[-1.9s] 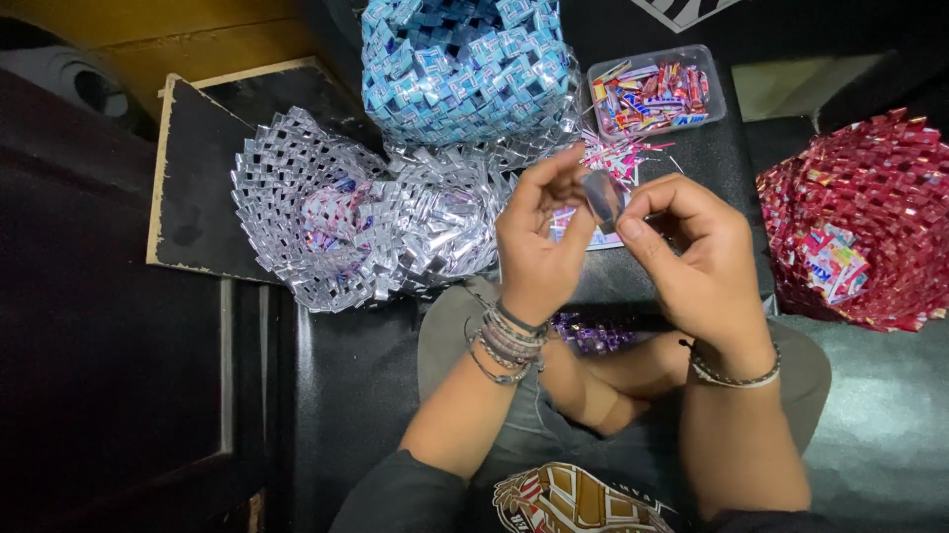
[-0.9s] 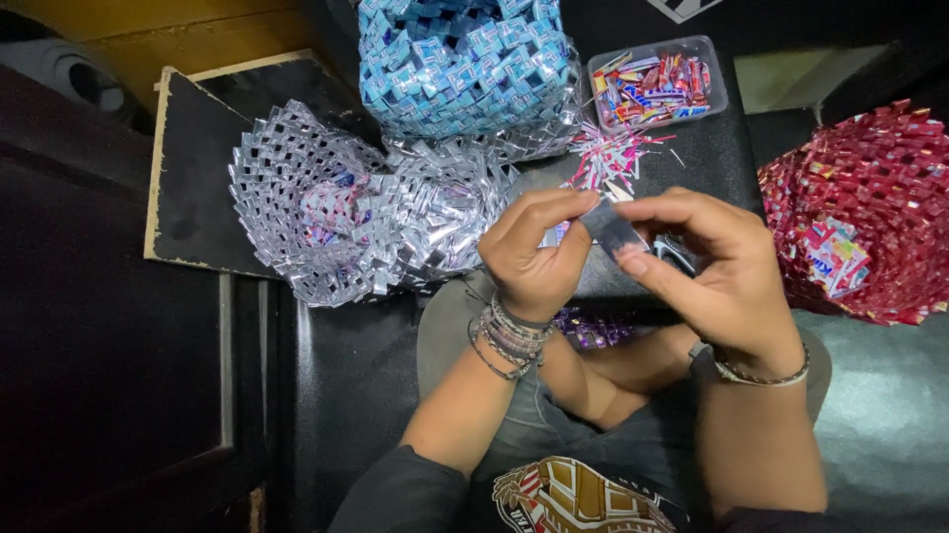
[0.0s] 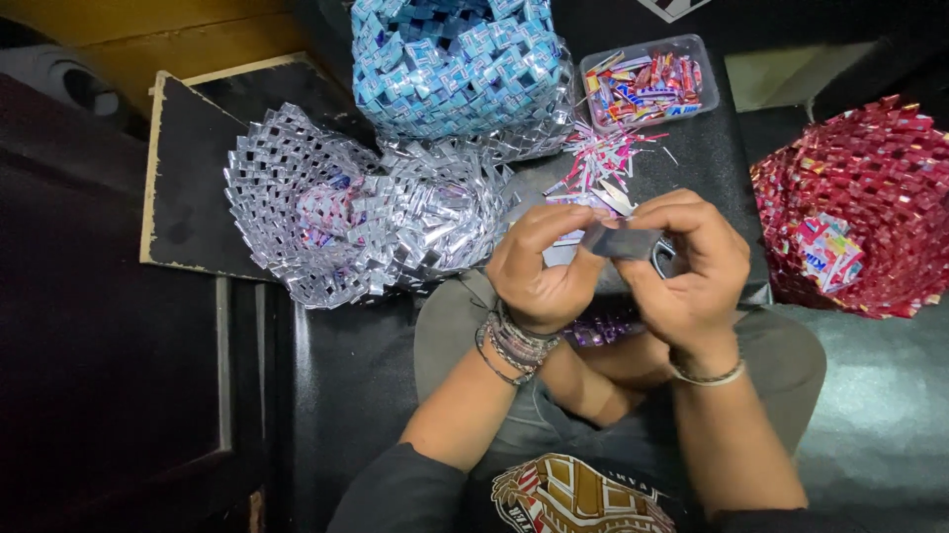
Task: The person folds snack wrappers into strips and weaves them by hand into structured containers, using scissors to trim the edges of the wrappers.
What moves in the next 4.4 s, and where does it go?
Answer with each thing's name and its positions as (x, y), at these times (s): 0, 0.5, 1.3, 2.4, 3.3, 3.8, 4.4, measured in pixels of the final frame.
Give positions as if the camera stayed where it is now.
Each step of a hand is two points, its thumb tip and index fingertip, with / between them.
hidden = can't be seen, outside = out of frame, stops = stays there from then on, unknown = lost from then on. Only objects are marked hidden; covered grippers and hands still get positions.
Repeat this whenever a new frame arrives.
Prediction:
silver foil wrapper strip: (617, 238) (623, 245) (610, 236) (650, 310) (631, 354) (628, 278) (635, 253)
left hand: (609, 222)/(593, 207) (604, 218)/(582, 225) (581, 216)/(587, 217) (621, 311)/(636, 303) (590, 384)/(593, 360) (601, 287)/(584, 290) (637, 265)/(640, 249)
right hand: (603, 242)/(632, 228) (654, 228)/(677, 238) (632, 222)/(649, 233) (663, 299)/(678, 289) (689, 368)/(672, 364) (675, 277)/(654, 283) (667, 251)/(670, 249)

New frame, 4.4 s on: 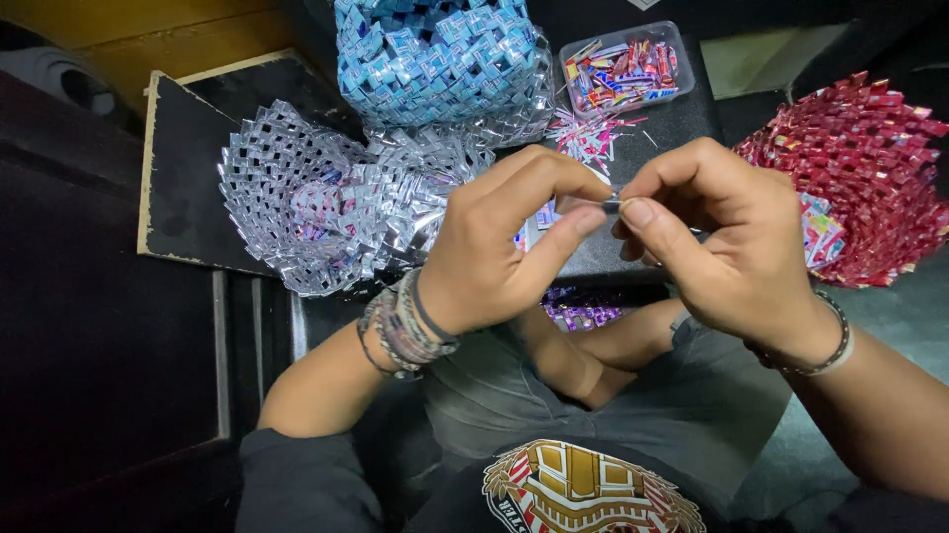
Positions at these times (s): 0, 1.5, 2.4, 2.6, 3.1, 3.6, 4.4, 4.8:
silver foil wrapper strip: (599, 204) (603, 159) (583, 173) (590, 175) (584, 175) (587, 183) (621, 175) (608, 186)
left hand: (597, 209)/(600, 197) (581, 170)/(566, 134) (574, 171)/(572, 143) (582, 182)/(582, 161) (583, 181)/(581, 158) (572, 182)/(566, 178) (597, 199)/(590, 163) (587, 187)/(587, 174)
right hand: (630, 203)/(635, 204) (603, 176)/(604, 145) (607, 177)/(624, 178) (610, 177)/(625, 162) (604, 181)/(614, 167) (610, 182)/(611, 182) (628, 186)/(625, 160) (619, 195)/(626, 173)

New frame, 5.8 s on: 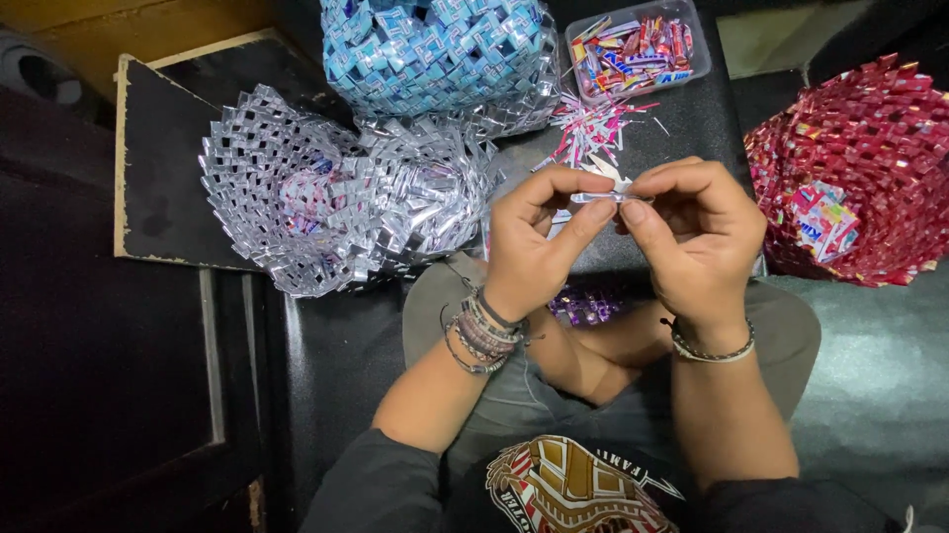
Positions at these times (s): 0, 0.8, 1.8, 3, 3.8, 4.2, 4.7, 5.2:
silver foil wrapper strip: (605, 197) (615, 194) (629, 205) (608, 200) (592, 187) (592, 187) (613, 181) (603, 197)
left hand: (613, 204)/(609, 177) (601, 196)/(596, 186) (606, 214)/(609, 181) (609, 208)/(608, 194) (577, 187)/(583, 175) (573, 184)/(577, 181) (580, 176)/(585, 163) (604, 195)/(603, 174)
right hand: (630, 195)/(644, 189) (629, 200)/(639, 191) (636, 216)/(629, 183) (632, 198)/(655, 199) (606, 181)/(599, 175) (619, 169)/(612, 180) (667, 171)/(630, 169) (631, 190)/(645, 174)

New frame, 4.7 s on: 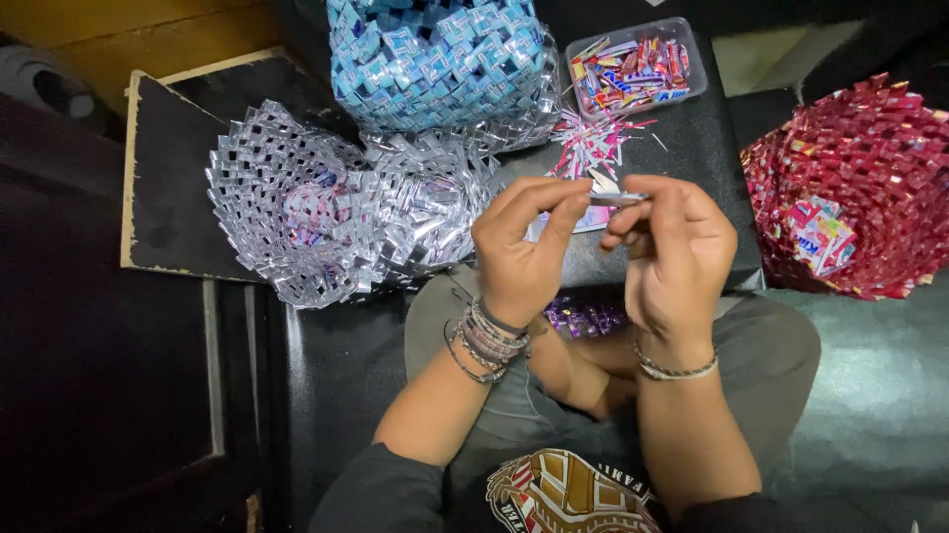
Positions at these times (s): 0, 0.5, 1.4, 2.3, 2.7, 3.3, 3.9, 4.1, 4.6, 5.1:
silver foil wrapper strip: (614, 197) (604, 212) (601, 203) (613, 205) (608, 206) (587, 199) (594, 193) (589, 200) (603, 201) (614, 192)
left hand: (582, 192)/(587, 180) (605, 210)/(604, 190) (583, 199)/(591, 203) (603, 217)/(609, 195) (600, 203)/(600, 200) (568, 191)/(576, 202) (584, 195)/(595, 186) (594, 198)/(590, 194) (588, 198)/(587, 193) (598, 207)/(592, 167)
right hand: (666, 188)/(630, 185) (631, 206)/(645, 190) (628, 193)/(617, 202) (649, 205)/(649, 191) (613, 200)/(608, 190) (616, 188)/(603, 205) (638, 183)/(616, 203) (626, 187)/(605, 206) (635, 187)/(622, 203) (647, 200)/(654, 190)

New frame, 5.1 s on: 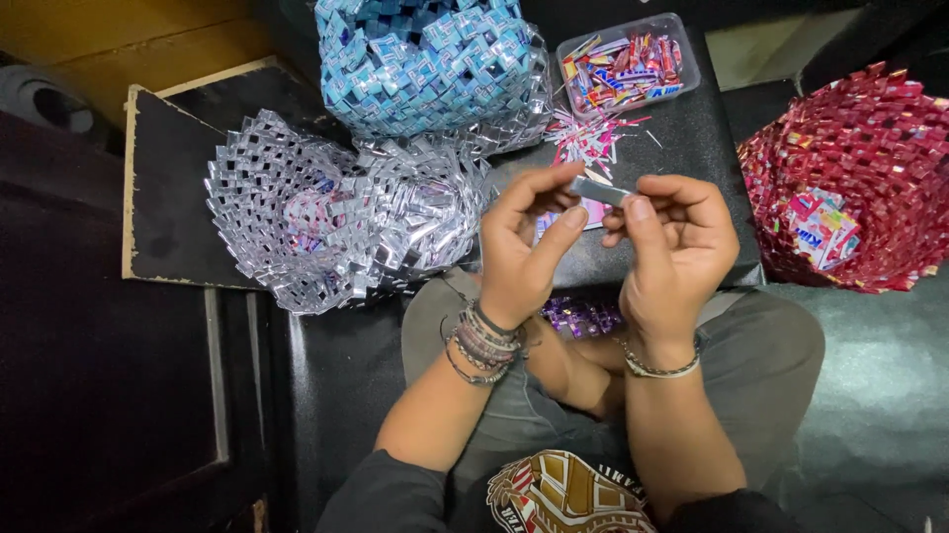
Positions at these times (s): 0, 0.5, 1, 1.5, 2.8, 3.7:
silver foil wrapper strip: (601, 191) (571, 199) (572, 203) (468, 175) hidden hidden
Klin printed wrapper piece: hidden hidden hidden (488, 250) (502, 249) (538, 265)
left hand: (583, 207)/(577, 166) (575, 200)/(572, 210) (535, 192)/(564, 201) (347, 187)/(367, 156) (378, 95)/(410, 80) (396, 97)/(432, 89)
right hand: (635, 198)/(642, 187) (589, 199)/(590, 203) (609, 202)/(590, 212) (492, 195)/(490, 166) (509, 265)/(507, 237) (533, 289)/(549, 272)

